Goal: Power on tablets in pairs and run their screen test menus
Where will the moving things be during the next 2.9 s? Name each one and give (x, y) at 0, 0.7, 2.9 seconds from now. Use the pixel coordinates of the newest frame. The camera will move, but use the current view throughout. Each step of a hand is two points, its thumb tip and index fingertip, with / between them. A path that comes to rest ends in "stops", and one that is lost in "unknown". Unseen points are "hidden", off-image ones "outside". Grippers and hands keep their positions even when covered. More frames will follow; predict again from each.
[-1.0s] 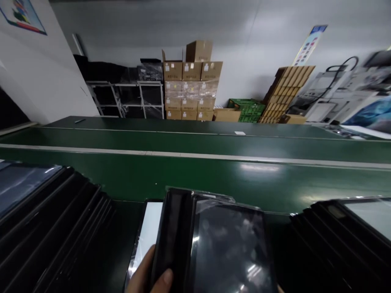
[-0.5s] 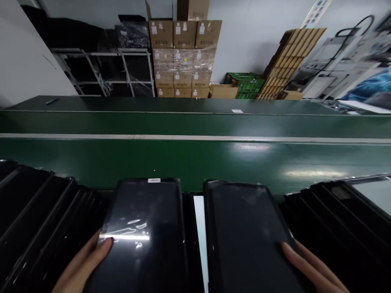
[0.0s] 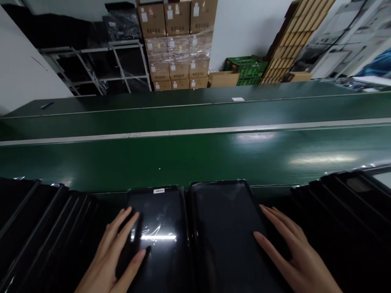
black tablet: hidden (160, 247) (152, 263)
black tablet: (231, 240) (234, 238) (237, 247)
right hand: (259, 231)/(257, 207) (255, 210)/(251, 191) (255, 209)/(250, 188)

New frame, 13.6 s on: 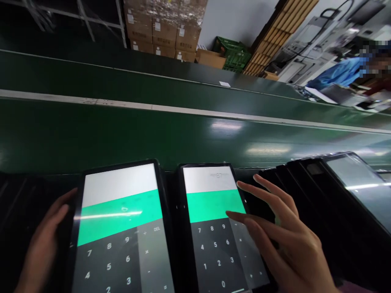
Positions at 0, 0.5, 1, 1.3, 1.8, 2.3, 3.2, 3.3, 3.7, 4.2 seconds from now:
right hand: (245, 219)/(225, 217) (153, 231)/(138, 221) (156, 226)/(140, 219) (145, 246)/(130, 244) (158, 228)/(145, 230) (154, 223)/(143, 224) (214, 206)/(201, 196) (220, 212)/(205, 200) (239, 220)/(220, 207) (214, 229)/(196, 211)

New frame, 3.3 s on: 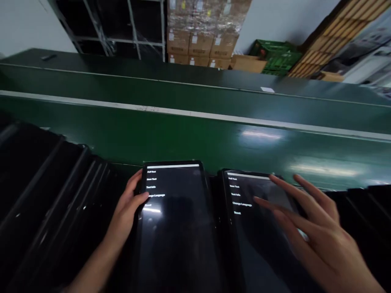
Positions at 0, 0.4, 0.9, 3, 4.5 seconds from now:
left hand: (147, 186)/(147, 171) (150, 180)/(145, 167) (144, 179)/(143, 165) (151, 175)/(148, 160) (148, 188)/(147, 171)
right hand: (275, 216)/(254, 201) (299, 229)/(273, 211) (266, 231)/(245, 210) (285, 219)/(264, 202) (280, 222)/(259, 207)

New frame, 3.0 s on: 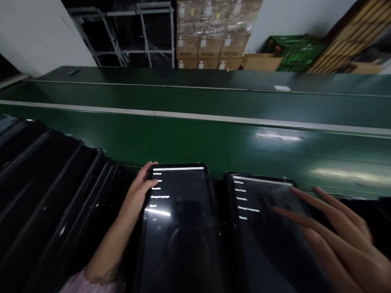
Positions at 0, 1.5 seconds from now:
left hand: (158, 177)/(156, 162) (155, 189)/(154, 173)

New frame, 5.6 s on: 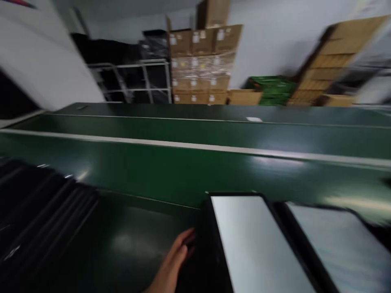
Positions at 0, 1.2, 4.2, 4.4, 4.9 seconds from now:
black tablet: (257, 244) hidden (241, 259) stops
black tablet with barcode sticker: hidden outside (171, 266) (170, 265) (162, 260)
black tablet with barcode sticker: hidden outside (106, 263) (107, 260) (110, 253)
stack of black tablets: (235, 252) hidden (232, 273) stops

